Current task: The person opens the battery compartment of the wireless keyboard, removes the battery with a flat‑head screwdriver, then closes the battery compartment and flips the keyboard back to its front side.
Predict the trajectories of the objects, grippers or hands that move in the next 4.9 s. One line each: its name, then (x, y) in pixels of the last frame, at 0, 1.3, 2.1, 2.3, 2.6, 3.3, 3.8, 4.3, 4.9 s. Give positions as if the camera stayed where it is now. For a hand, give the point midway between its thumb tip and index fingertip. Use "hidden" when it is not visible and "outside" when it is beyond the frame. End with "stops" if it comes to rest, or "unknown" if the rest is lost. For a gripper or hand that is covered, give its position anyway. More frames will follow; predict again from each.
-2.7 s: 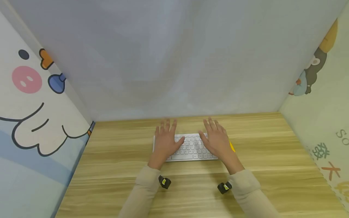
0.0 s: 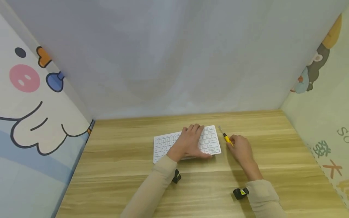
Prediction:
white wireless keyboard: (187, 144) (192, 130) (181, 129) (179, 129) (179, 129) (185, 131) (186, 132) (186, 132) (181, 135)
yellow-handled screwdriver: (226, 137) (226, 137) (226, 137) (226, 137) (223, 138) (214, 141) (214, 141) hidden hidden
left hand: (203, 139) (195, 119) (178, 116) (175, 115) (174, 116) (179, 117) (179, 118) (173, 119) (160, 125)
right hand: (224, 140) (223, 140) (224, 140) (222, 137) (210, 135) (190, 148) (190, 149) (195, 148) (199, 146)

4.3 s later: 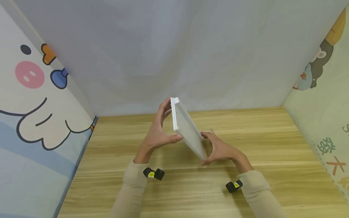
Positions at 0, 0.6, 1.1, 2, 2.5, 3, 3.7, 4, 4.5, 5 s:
white wireless keyboard: (188, 129) (183, 132) (179, 136) (176, 143) stops
left hand: (175, 115) (162, 121) (153, 129) (149, 141) (149, 143) unknown
right hand: (197, 145) (201, 143) (202, 142) (199, 140) (197, 140) (197, 141) (197, 141) (196, 136) (193, 131) (191, 131)

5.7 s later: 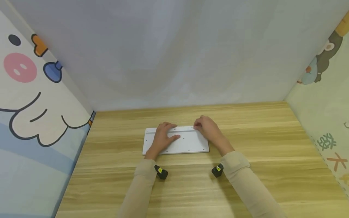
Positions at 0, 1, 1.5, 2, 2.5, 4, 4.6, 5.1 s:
right hand: (191, 126) (191, 126) (192, 125) (192, 125) (195, 121) (193, 121) (197, 121) (204, 124)

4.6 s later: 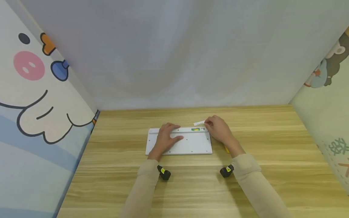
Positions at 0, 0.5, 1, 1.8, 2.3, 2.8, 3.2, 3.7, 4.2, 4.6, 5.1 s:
yellow-handled screwdriver: (226, 147) (226, 147) (226, 147) (222, 133) (222, 129) (216, 125) (213, 125) (208, 125) (204, 123) (202, 120) hidden
right hand: (201, 123) (209, 126) (216, 132) (219, 134) (219, 130) (215, 128) (210, 128) (206, 128) (205, 128) (204, 127) (200, 125)

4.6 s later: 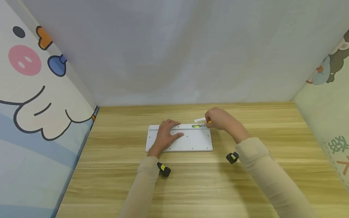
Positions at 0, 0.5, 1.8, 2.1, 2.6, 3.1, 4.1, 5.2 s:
yellow-handled screwdriver: (209, 122) hidden (210, 122) (211, 124) (213, 124) (212, 124) (214, 126) (215, 127)

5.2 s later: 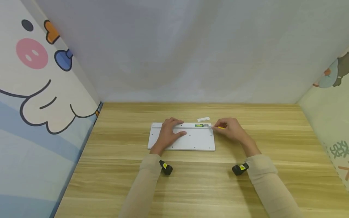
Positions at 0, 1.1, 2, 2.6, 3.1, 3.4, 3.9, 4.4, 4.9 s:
yellow-handled screwdriver: (218, 127) (218, 128) (218, 127) (217, 124) (216, 124) (214, 124) (215, 124) (220, 123) (225, 124)
right hand: (209, 128) (209, 129) (209, 127) (210, 126) (210, 126) (209, 124) (210, 125) (211, 124) (218, 124)

